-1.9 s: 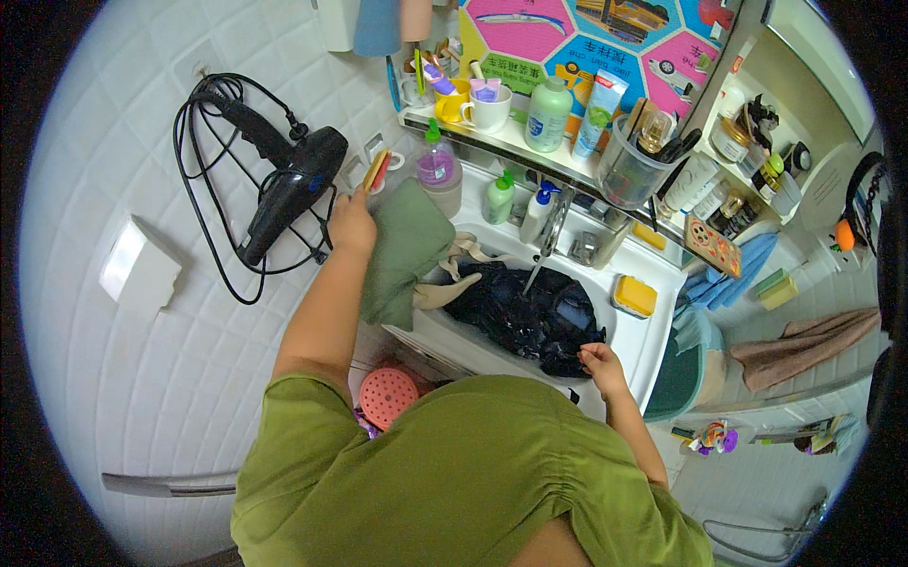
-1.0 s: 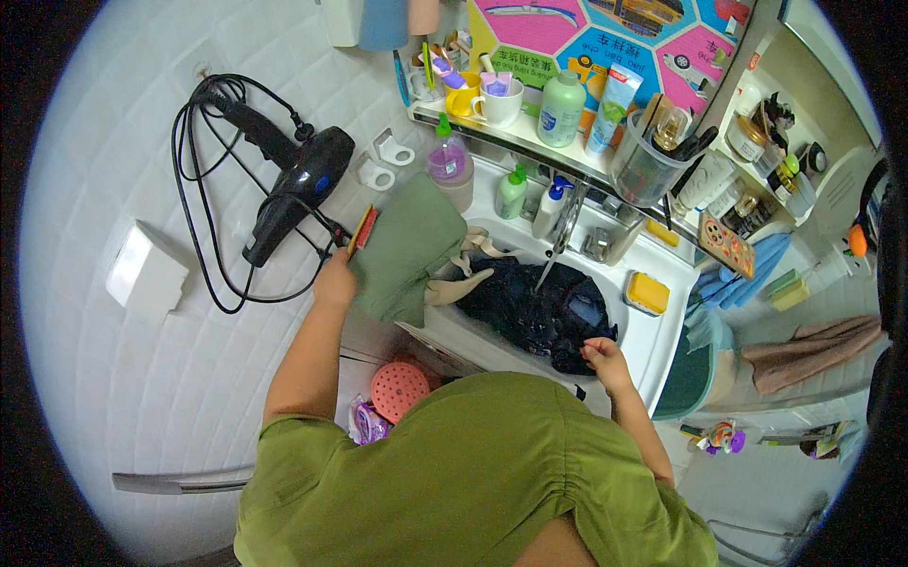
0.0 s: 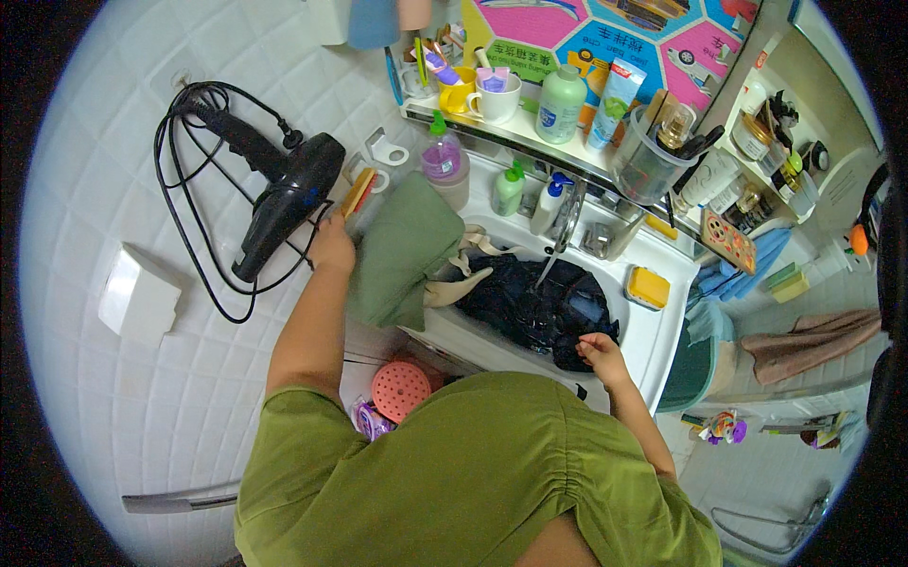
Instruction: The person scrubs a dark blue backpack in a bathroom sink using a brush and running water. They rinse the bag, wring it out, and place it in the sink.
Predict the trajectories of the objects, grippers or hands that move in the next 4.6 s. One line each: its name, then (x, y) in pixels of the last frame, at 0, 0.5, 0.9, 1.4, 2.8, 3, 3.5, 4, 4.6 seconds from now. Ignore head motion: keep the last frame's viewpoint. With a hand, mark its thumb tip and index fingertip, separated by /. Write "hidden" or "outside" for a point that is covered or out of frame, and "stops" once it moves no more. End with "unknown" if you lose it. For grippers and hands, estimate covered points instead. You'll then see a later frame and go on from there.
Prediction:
wooden scrub brush with red bristles: (356, 194) (344, 211) (367, 178) (388, 151) (411, 192) (386, 169) (397, 149) (382, 165) (382, 165)
dark blue backpack: (541, 309) (538, 310) (541, 308) (539, 306) (539, 308) (538, 307) (542, 307) (544, 309) (560, 313)
left hand: (336, 232)/(335, 215) (326, 252)/(327, 233) (348, 214)/(347, 200) (369, 171)/(368, 172) (394, 223)/(390, 218) (383, 205)/(373, 191) (380, 174)/(379, 168) (473, 269)/(486, 250) (528, 322)/(535, 287)
right hand: (582, 343)/(580, 341) (577, 342)/(577, 339) (579, 341)/(579, 338) (581, 341)/(581, 339) (588, 349)/(588, 347) (587, 350)/(586, 347) (591, 364)/(592, 359) (600, 380)/(602, 378) (600, 393)/(608, 374)

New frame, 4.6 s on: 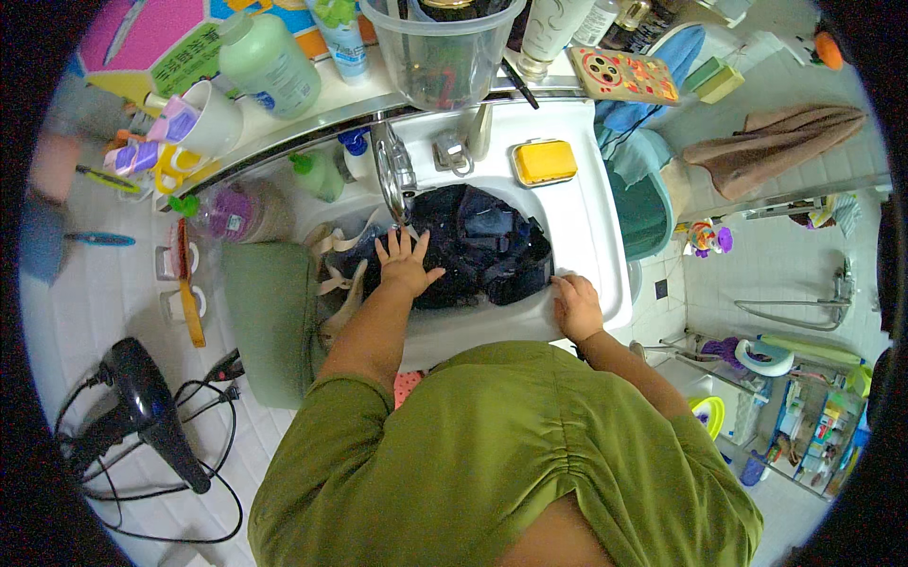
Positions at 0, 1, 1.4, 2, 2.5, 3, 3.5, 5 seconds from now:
dark blue backpack: (465, 248) (463, 258) (472, 270) (473, 272) (469, 265) (469, 265) (473, 268) (502, 282)
left hand: (441, 272)/(424, 232) (412, 242)/(390, 226) (434, 269)/(420, 256) (430, 266)/(415, 256) (421, 214)/(424, 202) (437, 237)/(430, 205) (437, 280)/(419, 262) (464, 308)/(468, 281)
right hand: (562, 301)/(557, 279) (567, 303)/(563, 289) (566, 304)/(563, 290) (568, 302)/(566, 291) (565, 300)/(564, 290) (568, 297)/(567, 288) (566, 297)/(566, 287) (469, 306)/(452, 233)

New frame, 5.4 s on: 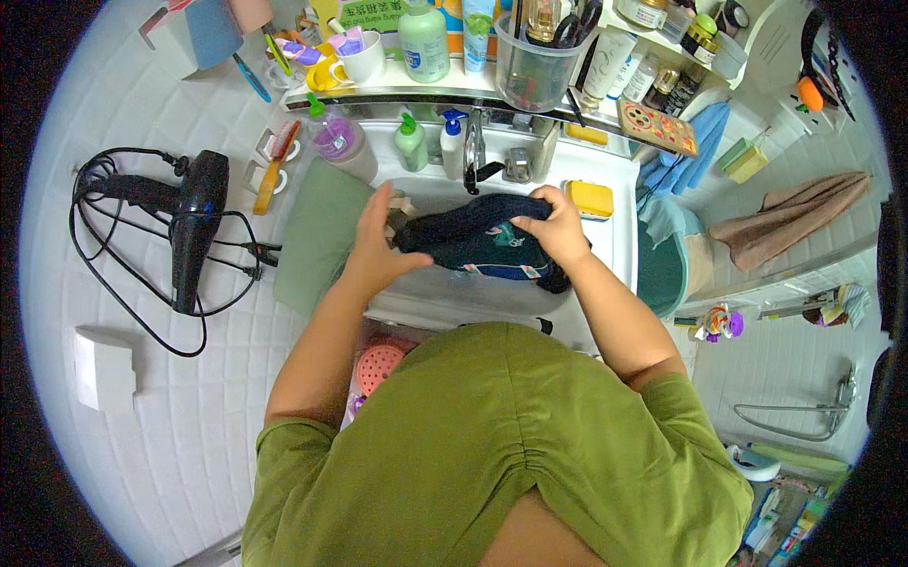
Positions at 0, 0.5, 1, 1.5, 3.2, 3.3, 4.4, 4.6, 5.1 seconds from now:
dark blue backpack: (480, 238) (494, 218) (506, 186) (496, 178) (504, 189) (504, 189) (501, 178) (515, 178) (530, 194)
left hand: (425, 259)/(388, 185) (438, 223)/(425, 187) (440, 167)/(422, 135) (422, 148)/(402, 119) (474, 194)/(443, 168) (475, 196)/(445, 171) (517, 259)/(507, 207) (515, 274)/(517, 204) (510, 262)/(476, 162)
right hand: (516, 220)/(531, 204) (546, 187)/(558, 162) (599, 166)/(610, 147) (592, 148)/(602, 135) (550, 185)/(561, 172) (549, 186)/(559, 173) (493, 227)/(520, 188) (530, 200)/(543, 182) (586, 185)/(581, 158)

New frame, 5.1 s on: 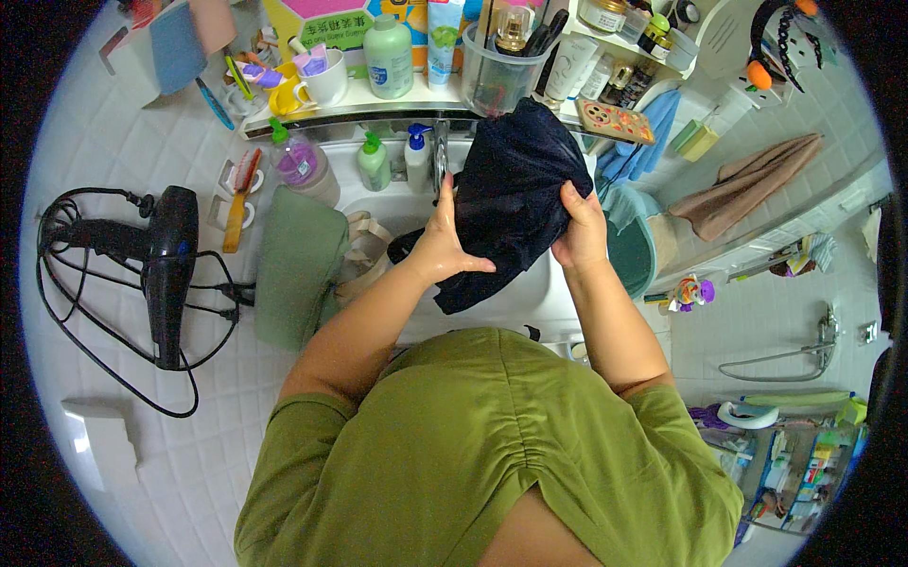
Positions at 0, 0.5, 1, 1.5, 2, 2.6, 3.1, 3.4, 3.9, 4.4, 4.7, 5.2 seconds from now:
dark blue backpack: (511, 198) (508, 205) (504, 207) (503, 211) (493, 218) (484, 222) (490, 225) (490, 225) (486, 224) (504, 219) (521, 208) (537, 199)
left hand: (494, 267)/(448, 174) (490, 247)/(478, 193) (486, 250)/(474, 199) (484, 236)/(456, 149) (514, 162)/(470, 133) (486, 141)/(478, 136) (501, 181)/(470, 138) (495, 182)/(469, 138) (478, 182)/(475, 135) (470, 243)/(450, 173) (480, 246)/(467, 210) (494, 214)/(483, 197)
right hand: (564, 184)/(552, 159) (560, 177)/(547, 158) (545, 182)/(559, 166) (556, 179)/(555, 168) (531, 185)/(540, 173) (529, 190)/(540, 172) (526, 192)/(536, 176) (523, 191)/(535, 176) (526, 192)/(536, 176) (557, 189)/(551, 172) (586, 177)/(575, 157) (626, 198)/(594, 177)

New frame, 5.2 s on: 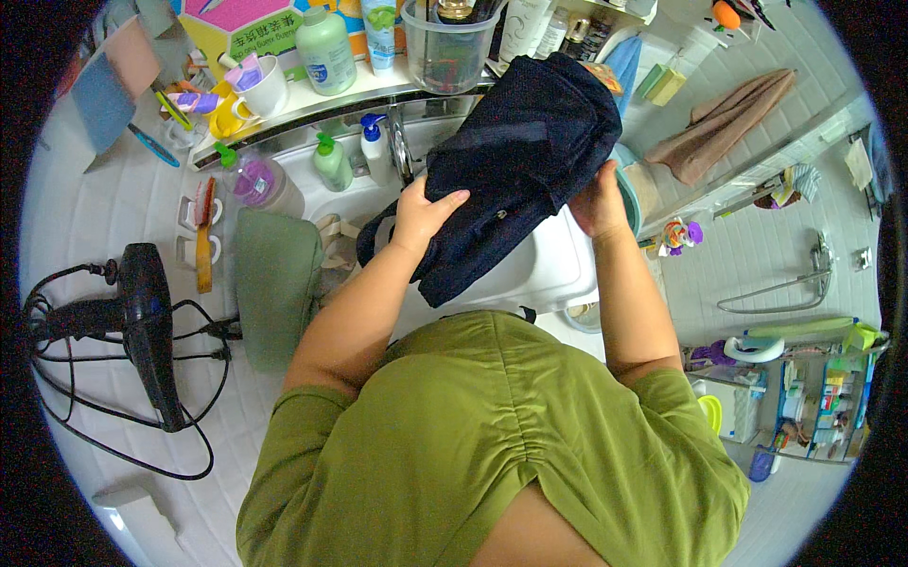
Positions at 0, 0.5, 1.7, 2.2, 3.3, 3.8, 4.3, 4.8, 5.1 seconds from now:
dark blue backpack: (511, 170) (520, 172) (518, 190) (526, 184) (498, 192) (485, 200) (577, 219) (571, 234) (558, 237)
left hand: (468, 194)/(454, 177) (490, 202)/(462, 200) (449, 184)/(477, 186) (402, 191)/(452, 199) (437, 184)/(473, 190) (454, 191)/(486, 196) (484, 212)/(495, 229) (432, 250)/(424, 241) (402, 263)/(401, 241)
right hand: (605, 156)/(567, 138) (511, 218)/(514, 184) (533, 211)/(523, 195) (566, 195)/(550, 179) (520, 215)/(521, 193) (504, 221)/(510, 197) (604, 233)/(606, 222) (599, 242)/(610, 242) (581, 249)/(599, 243)

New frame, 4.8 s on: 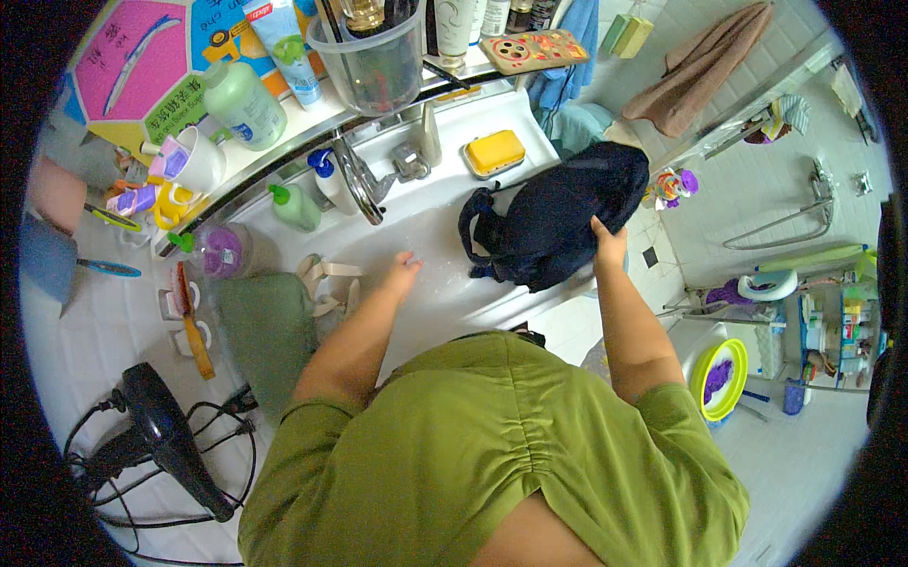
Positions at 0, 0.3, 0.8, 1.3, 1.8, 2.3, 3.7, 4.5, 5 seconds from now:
dark blue backpack: (560, 215) (548, 222) (542, 223) (542, 226) (540, 223) (536, 222) stops
left hand: (422, 263)/(412, 254) (395, 281)/(389, 259) (411, 270)/(414, 254) (409, 264)/(408, 257) (403, 269)/(403, 257) (404, 273)/(403, 258) (405, 273)/(403, 257) (405, 274)/(403, 257) (402, 267)/(403, 253)
right hand: (592, 219)/(603, 215) (574, 230)/(592, 218) (570, 226)/(581, 213) (571, 226)/(581, 214) (569, 224)/(577, 212) (565, 223)/(577, 208) (562, 222)/(569, 213) stops

